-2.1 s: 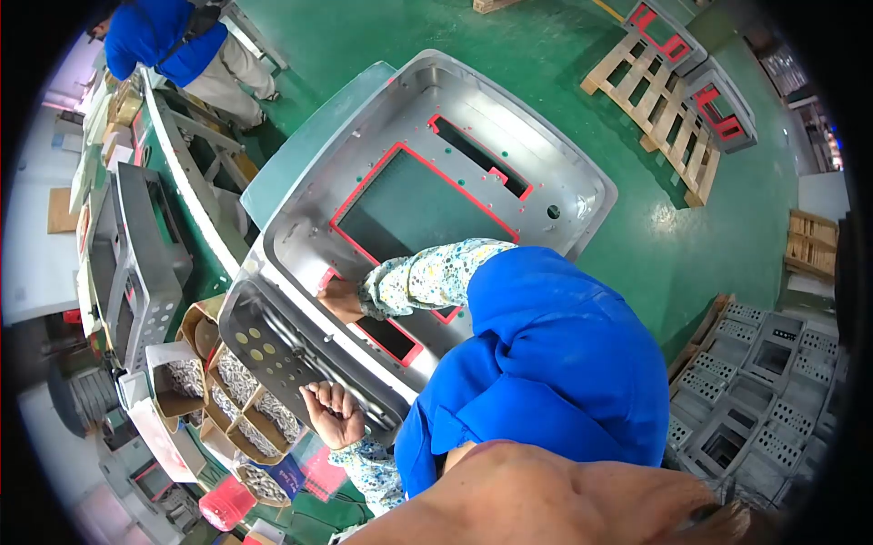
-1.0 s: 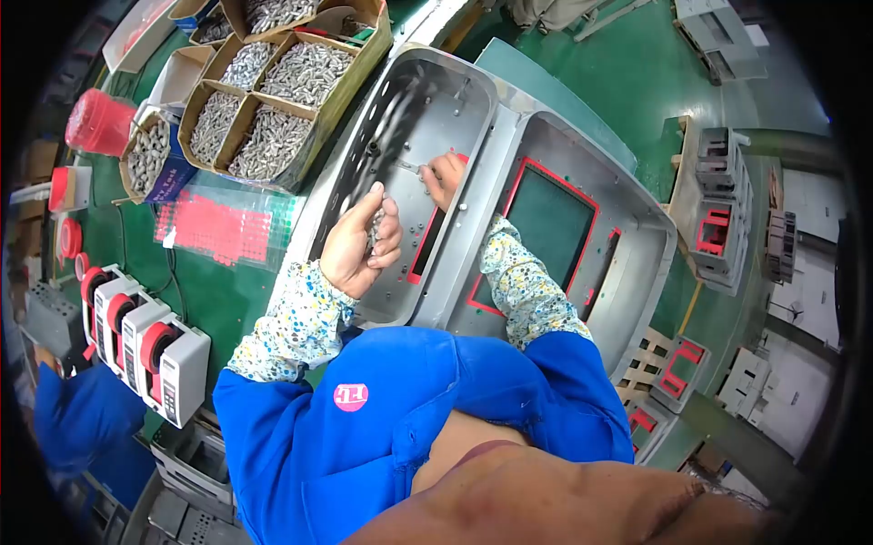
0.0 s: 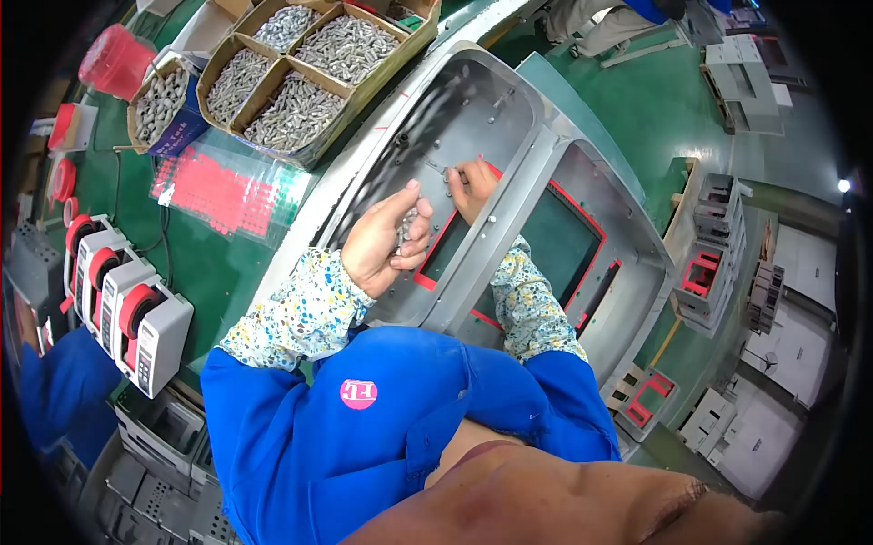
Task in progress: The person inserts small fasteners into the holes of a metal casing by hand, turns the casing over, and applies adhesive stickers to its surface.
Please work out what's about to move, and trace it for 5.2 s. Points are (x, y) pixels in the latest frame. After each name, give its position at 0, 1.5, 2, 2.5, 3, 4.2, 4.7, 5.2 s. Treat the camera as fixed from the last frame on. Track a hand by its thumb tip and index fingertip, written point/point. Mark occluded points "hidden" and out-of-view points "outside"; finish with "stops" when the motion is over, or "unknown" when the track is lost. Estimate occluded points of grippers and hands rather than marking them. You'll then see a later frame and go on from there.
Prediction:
handful of small grey fasteners: (405, 229) (398, 220) (399, 219) (399, 218) (399, 217) (398, 222) (400, 225) (406, 259)
right hand: (452, 172)/(459, 173) outside outside outside outside outside outside (561, 503)/(590, 508)

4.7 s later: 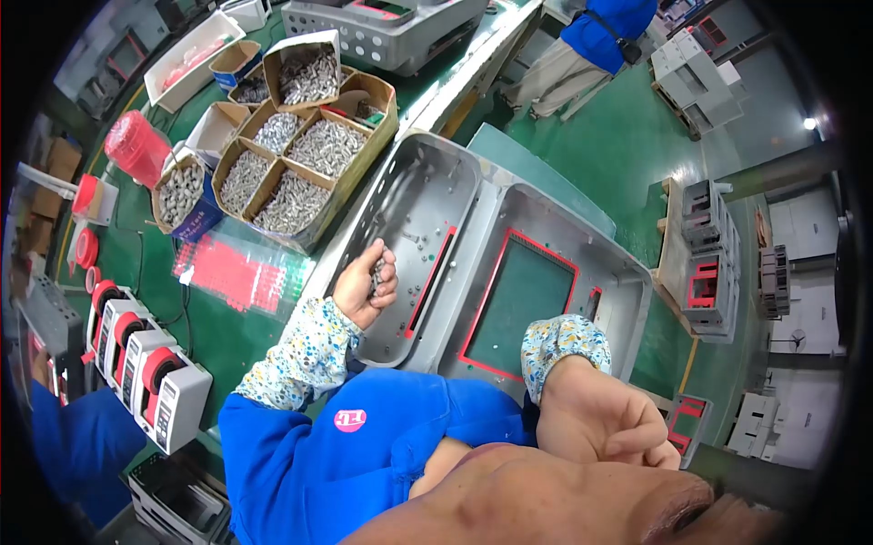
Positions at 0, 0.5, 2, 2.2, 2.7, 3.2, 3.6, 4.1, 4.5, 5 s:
handful of small grey fasteners: (377, 277) (382, 298) hidden hidden hidden hidden hidden hidden hidden hidden
left hand: (377, 241)/(386, 259) (390, 245)/(384, 282) (623, 372)/(615, 382) (681, 279)/(672, 289) (625, 175)/(629, 188) (578, 121)/(587, 128) (510, 67)/(526, 70) (484, 64)/(501, 64) (485, 64)/(501, 64) (509, 68)/(523, 68)
right hand: (599, 515)/(631, 526) (540, 473)/(569, 470) (638, 334)/(638, 330) (633, 309)/(634, 307) (622, 159)/(618, 156) (549, 105)/(540, 100) (483, 59)/(479, 55) stops

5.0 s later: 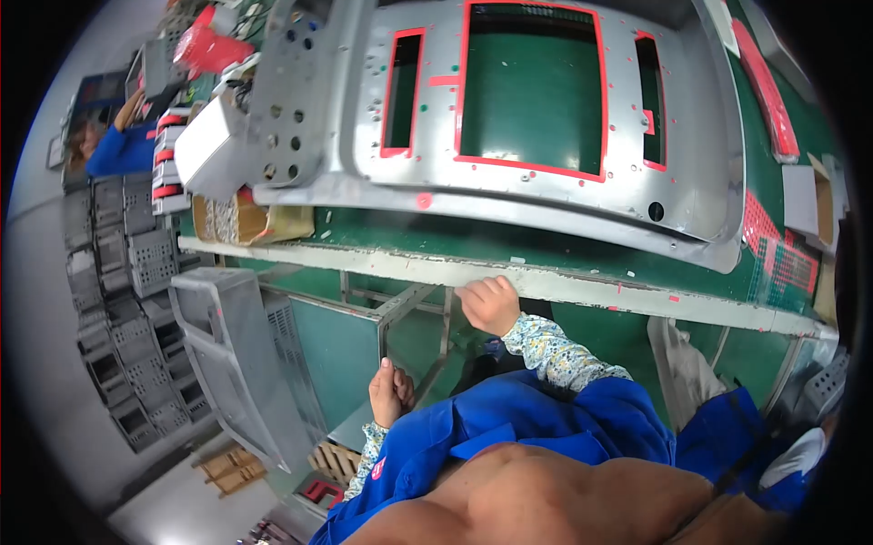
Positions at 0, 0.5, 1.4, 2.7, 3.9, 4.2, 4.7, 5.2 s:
handful of small grey fasteners: hidden hidden (301, 498) (188, 345) (169, 305) (184, 305) (193, 303) (197, 303)
left hand: (380, 360)/(396, 383) (360, 469)/(377, 479) (292, 494)/(302, 498) (188, 339)/(189, 342) (168, 307)/(175, 312) (184, 308)/(189, 313) (195, 304)/(197, 308) (201, 304)/(203, 308)
right hand: (468, 300)/(462, 291) (420, 414)/(409, 408) (295, 499)/(293, 496) (175, 389)/(171, 388) (229, 370)/(232, 370) (233, 347)/(236, 345) (227, 317)/(231, 313) (224, 313)/(225, 316)

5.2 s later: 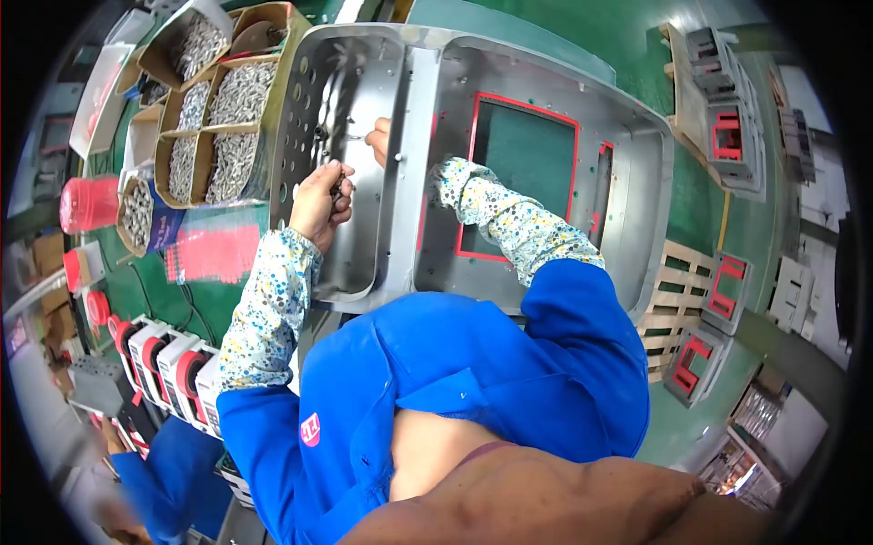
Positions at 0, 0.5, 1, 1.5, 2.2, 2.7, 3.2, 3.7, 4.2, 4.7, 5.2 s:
handful of small grey fasteners: (336, 195) (344, 195) (327, 196) (334, 190) (342, 194) (333, 198) (343, 203) (318, 213) (318, 214) stops
left hand: (336, 163)/(348, 172) (350, 162)/(358, 180) (331, 169)/(341, 166) (334, 164)/(342, 166) (339, 158)/(349, 189) (330, 177)/(338, 175) (350, 173)/(356, 190) (312, 180)/(332, 190) (308, 190)/(326, 191) (307, 189)/(327, 200) (319, 193)/(328, 191)
right hand: (373, 139)/(383, 153) (365, 151)/(364, 147) (395, 146)/(391, 141) (385, 159)/(377, 153) (353, 180)/(352, 175) (391, 190)/(392, 186) (374, 188)/(376, 184) (332, 153)/(329, 149) (321, 154)/(325, 148) (341, 179)/(336, 176) (354, 188)/(345, 184)

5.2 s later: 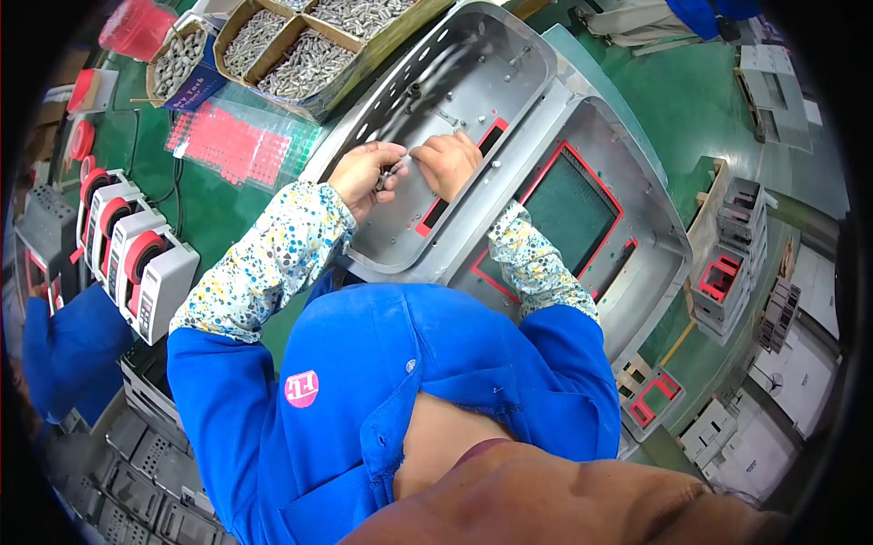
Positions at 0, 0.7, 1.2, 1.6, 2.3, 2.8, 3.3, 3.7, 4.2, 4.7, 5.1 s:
handful of small grey fasteners: (386, 174) (392, 167) (391, 176) (399, 178) (401, 185) (389, 172) (396, 188) (402, 177) (364, 187) (378, 193) (322, 192)
left hand: (398, 149)/(405, 152) (402, 139)/(410, 144) (404, 155)/(413, 161) (417, 150)/(418, 171) (425, 159)/(417, 178) (414, 153)/(420, 164) (421, 164)/(422, 168) (427, 156)/(430, 153) (386, 168)/(398, 172) (407, 177)/(393, 201) (337, 156)/(353, 159)
right hand: (422, 161)/(417, 153) (421, 155)/(421, 153) (441, 180)/(438, 175) (437, 179)/(446, 178) (435, 174)/(433, 167) (441, 197)/(439, 192) (421, 173)/(406, 151) (426, 172)/(415, 161) (422, 218)/(418, 212) (402, 182)/(393, 171) (356, 202)/(350, 196)

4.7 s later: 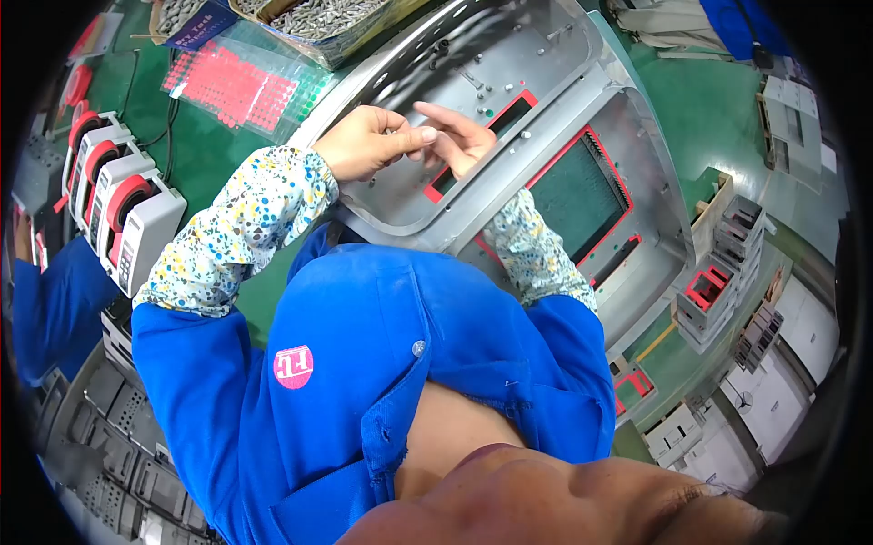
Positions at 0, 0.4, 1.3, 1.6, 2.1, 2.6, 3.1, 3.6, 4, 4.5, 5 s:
handful of small grey fasteners: (396, 147) (336, 137) (351, 148) (360, 145) (315, 161) (357, 159) (316, 115) (377, 136) (397, 178) (486, 236) (378, 157)
left hand: (431, 134)/(410, 157) (359, 98)/(377, 105) (370, 110)/(363, 146) (372, 111)/(368, 139) (332, 114)/(353, 120) (395, 143)/(383, 160) (318, 73)/(343, 77) (378, 101)/(408, 109) (422, 139)/(427, 168) (522, 233)/(513, 245) (408, 110)/(428, 138)
right hand: (422, 139)/(413, 126) (365, 154)/(360, 147) (356, 153)/(359, 132) (375, 130)/(366, 117) (381, 180)/(387, 180) (383, 159)/(370, 137) (418, 177)/(414, 167) (408, 203)/(411, 199) (466, 216)/(461, 206) (534, 249)/(534, 231) outside

